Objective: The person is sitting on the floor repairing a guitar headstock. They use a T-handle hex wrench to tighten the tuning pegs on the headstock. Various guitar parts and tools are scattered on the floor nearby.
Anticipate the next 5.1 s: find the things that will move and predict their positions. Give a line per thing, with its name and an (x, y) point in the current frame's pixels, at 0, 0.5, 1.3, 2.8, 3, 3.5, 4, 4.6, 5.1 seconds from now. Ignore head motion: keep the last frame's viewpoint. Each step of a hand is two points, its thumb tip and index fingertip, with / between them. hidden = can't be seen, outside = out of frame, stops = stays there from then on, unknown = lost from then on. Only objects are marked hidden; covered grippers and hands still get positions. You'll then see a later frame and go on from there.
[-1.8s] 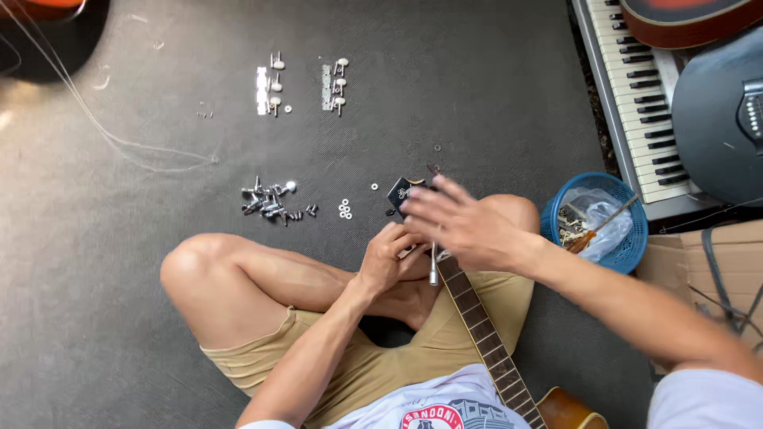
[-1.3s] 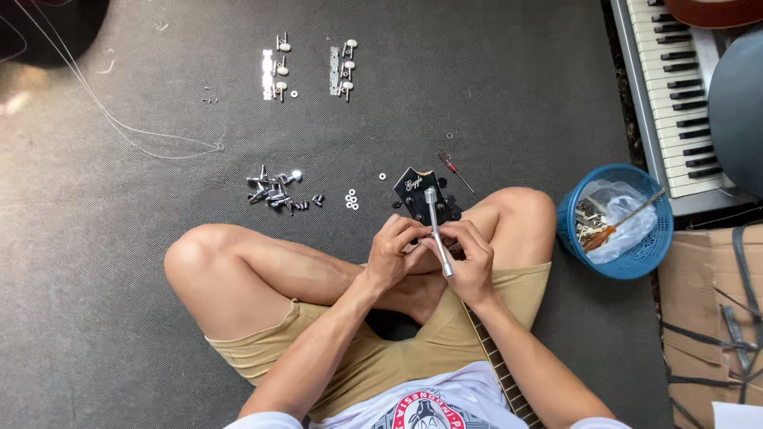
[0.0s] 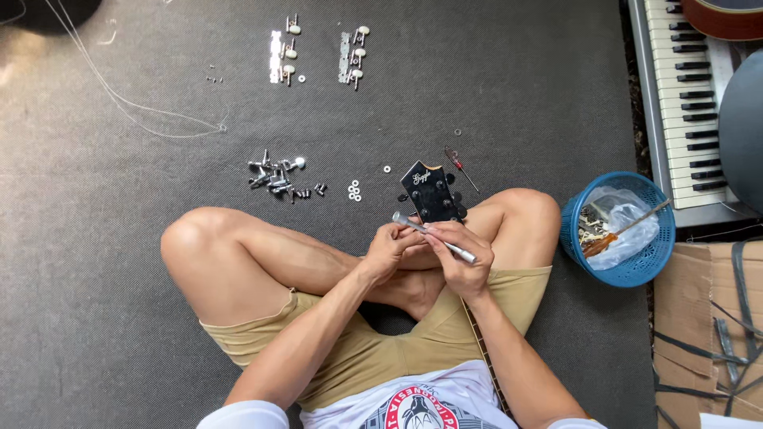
silver T-handle socket wrench: (433, 236) (495, 210) (445, 238) (424, 223) (420, 223) (418, 221) (411, 248) (424, 230) (429, 223)
left hand: (428, 234)/(424, 221) (434, 233)/(430, 221) (432, 234)/(430, 222) (435, 238)/(440, 230) (434, 236)/(440, 231) (432, 237)/(437, 237) (429, 239)/(435, 235) (433, 238)/(436, 227) (439, 242)/(439, 229)
right hand: (426, 235)/(427, 233) (499, 201)/(489, 202) (431, 204)/(428, 228) (435, 237)/(444, 237) (427, 239)/(439, 241) (427, 240)/(439, 237) (434, 255)/(436, 244) (447, 226)/(446, 220) (448, 234)/(446, 229)

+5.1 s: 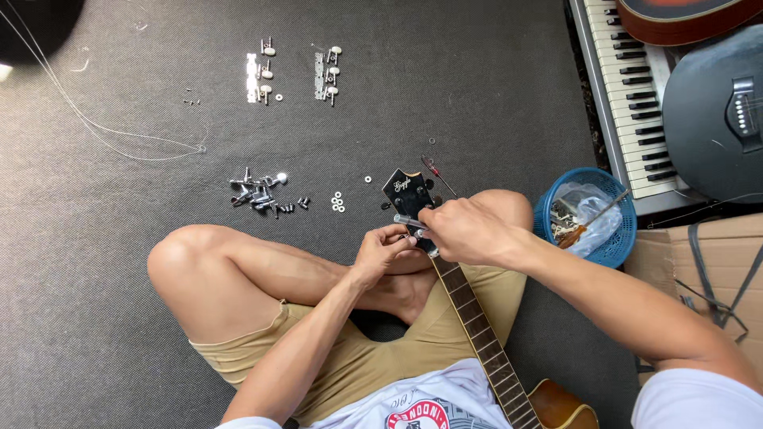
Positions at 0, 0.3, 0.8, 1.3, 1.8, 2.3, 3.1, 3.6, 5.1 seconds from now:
silver T-handle socket wrench: (412, 223) (408, 226) (406, 240) (402, 239) (411, 256) (412, 226) (420, 212) (400, 238) (426, 229)
right hand: (432, 232)/(429, 227) (429, 234)/(430, 229) (441, 243)/(427, 236) (449, 245)/(432, 236) (428, 239)/(423, 236) (435, 232)/(432, 232) (414, 236)/(425, 249) (438, 246)/(427, 234) (428, 229)/(433, 220)

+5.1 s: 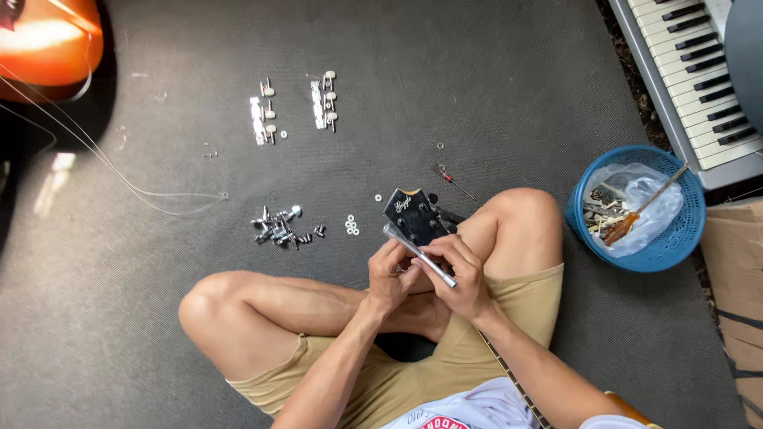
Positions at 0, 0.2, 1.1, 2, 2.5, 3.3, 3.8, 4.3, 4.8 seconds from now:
left hand: (423, 254)/(415, 261) (423, 261)/(413, 268) (422, 261)/(419, 258) (415, 264)/(400, 275) (415, 262)/(396, 279) (416, 264)/(417, 261) stops

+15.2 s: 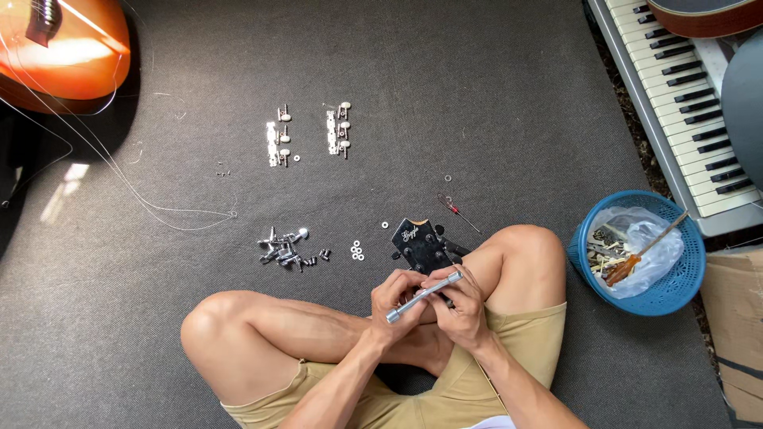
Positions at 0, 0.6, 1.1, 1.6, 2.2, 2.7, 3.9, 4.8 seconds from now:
silver T-handle socket wrench: (424, 296) (428, 289) (419, 286) (423, 291) (426, 285) (420, 281) (467, 273) (472, 274)
left hand: (424, 288)/(425, 286) (427, 290)/(429, 282) (425, 289)/(426, 284) (423, 290)/(425, 285) (431, 286)/(428, 287) (428, 284)/(418, 291) (430, 287)/(426, 281) (388, 262)/(385, 263)
right hand: (423, 288)/(422, 285) (425, 286)/(426, 284) (422, 285)/(423, 283) (419, 288)/(427, 287) (431, 281)/(422, 278) (421, 283)/(428, 283) (451, 273)/(448, 270) (455, 273)/(455, 268)

